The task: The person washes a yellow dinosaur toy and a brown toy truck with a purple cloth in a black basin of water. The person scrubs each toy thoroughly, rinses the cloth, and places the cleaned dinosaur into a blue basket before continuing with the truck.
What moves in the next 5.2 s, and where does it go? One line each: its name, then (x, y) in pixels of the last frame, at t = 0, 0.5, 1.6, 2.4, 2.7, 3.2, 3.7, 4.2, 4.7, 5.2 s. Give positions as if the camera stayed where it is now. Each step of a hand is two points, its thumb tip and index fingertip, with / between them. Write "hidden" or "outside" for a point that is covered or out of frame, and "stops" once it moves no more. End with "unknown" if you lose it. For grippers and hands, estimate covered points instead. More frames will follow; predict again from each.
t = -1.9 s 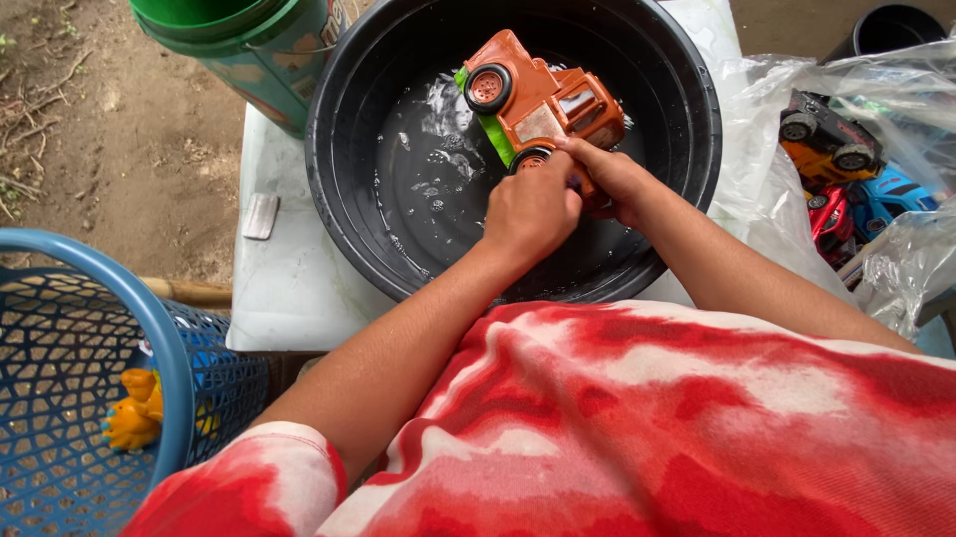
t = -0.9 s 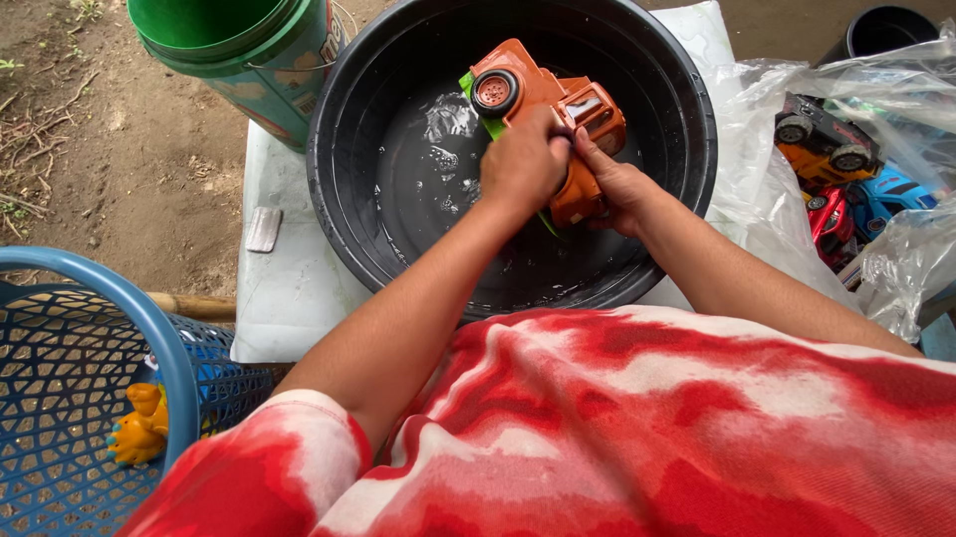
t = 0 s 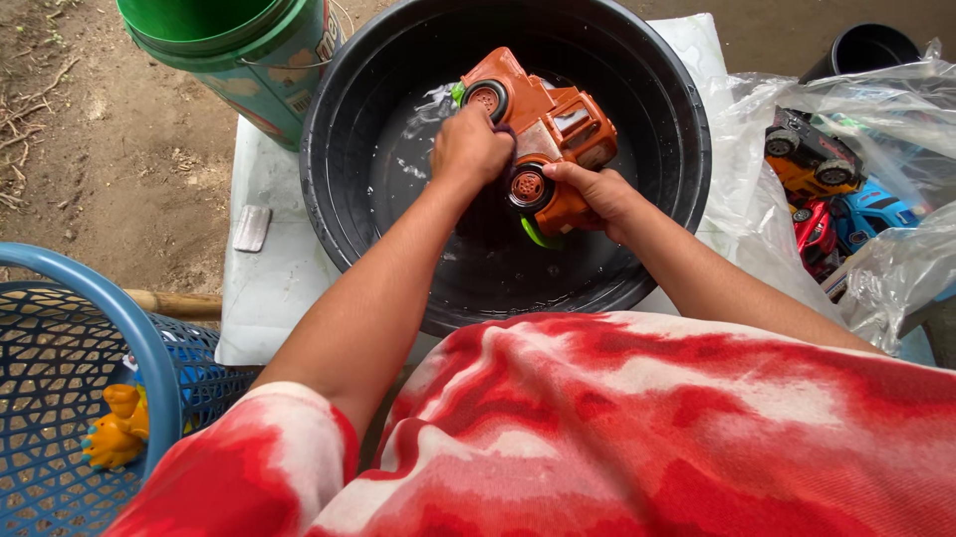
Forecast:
brown toy truck: (538, 137) (526, 153) (537, 151) (542, 152) (529, 162) (526, 170) (543, 187) (541, 182) (532, 184) (533, 176)
purple cloth: (502, 137) (486, 169) (564, 107) (541, 117) (550, 135) (516, 130) (491, 130) (522, 161) (514, 168) (505, 175)
left hand: (501, 140)/(489, 132) (476, 150)/(462, 154) (588, 147)/(579, 104) (536, 162)/(548, 143) (547, 130)/(562, 123) (527, 143)/(524, 133) (489, 144)/(486, 146) (521, 173)/(521, 162) (450, 236)/(449, 224) (497, 199)/(502, 191)
right hand: (551, 172)/(556, 188) (545, 184)/(553, 181) (548, 183)/(555, 186) (553, 185)/(553, 181) (542, 200)/(548, 184) (539, 218)/(558, 174) (560, 231)/(588, 176) (569, 216)/(575, 192) (572, 210)/(575, 211) (570, 206)/(573, 197)

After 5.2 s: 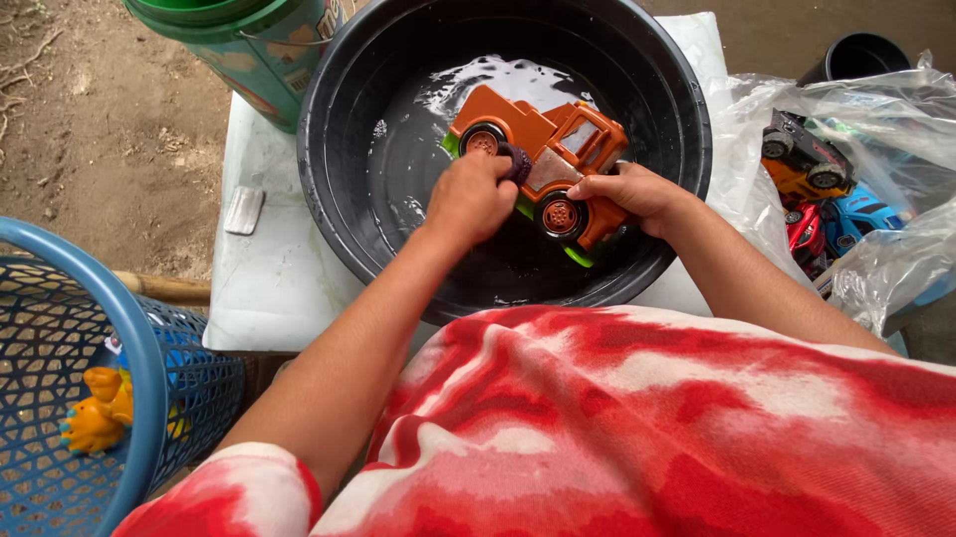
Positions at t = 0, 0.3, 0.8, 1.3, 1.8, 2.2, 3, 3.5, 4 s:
purple cloth: (512, 161) (514, 151) (499, 137) (498, 152) (443, 182) (465, 106) (448, 122) (434, 159) (445, 169)
left hand: (503, 185)/(508, 177) (513, 159)/(507, 141) (478, 131)/(474, 122) (485, 143)/(478, 137) (423, 175)/(411, 157) (462, 136)/(460, 119) (445, 148)/(453, 136) (431, 142)/(439, 138) (437, 158)/(453, 160)
right hand: (576, 195)/(578, 187) (578, 190)/(575, 192) (576, 193)/(577, 190) (579, 199)/(591, 180) (577, 196)/(577, 187) (576, 198)/(581, 188) (577, 202)/(589, 175) (576, 207)/(585, 175) (576, 215)/(590, 171)

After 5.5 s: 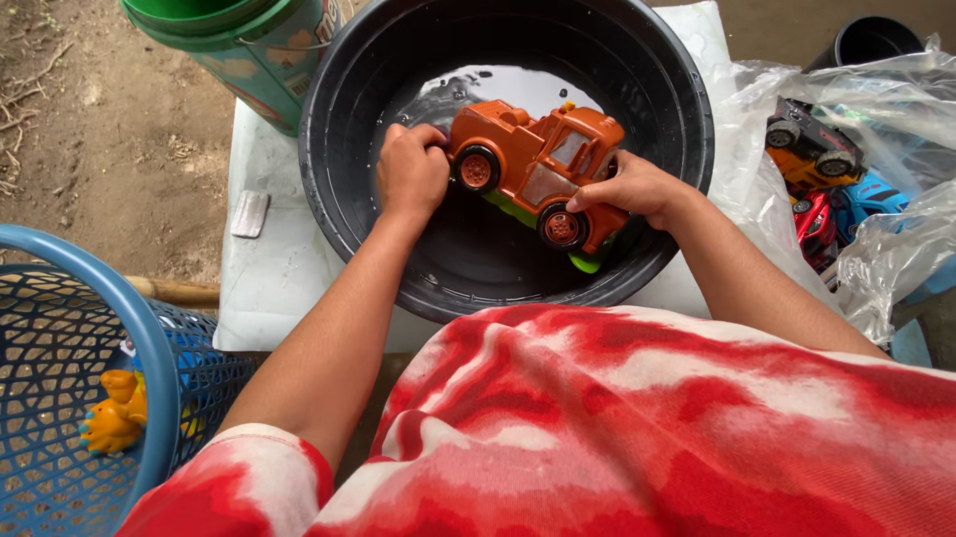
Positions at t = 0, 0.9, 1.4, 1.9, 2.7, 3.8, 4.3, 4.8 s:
purple cloth: hidden (485, 135) (462, 165) (480, 161) (492, 144) (459, 154) (485, 119) (496, 144)
left hand: (430, 149)/(440, 141) (484, 155)/(496, 150) (505, 203)/(508, 197) (472, 156)/(476, 155) (487, 121)/(499, 121) (433, 107)/(435, 123) (504, 151)/(496, 108) (520, 166)/(506, 152)
right hand: (574, 208)/(589, 168) (574, 211)/(596, 164) (575, 215)/(596, 164) (572, 201)/(587, 170) (559, 237)/(596, 135) (556, 242)/(595, 142) (552, 242)/(598, 143) (555, 243)/(604, 146)

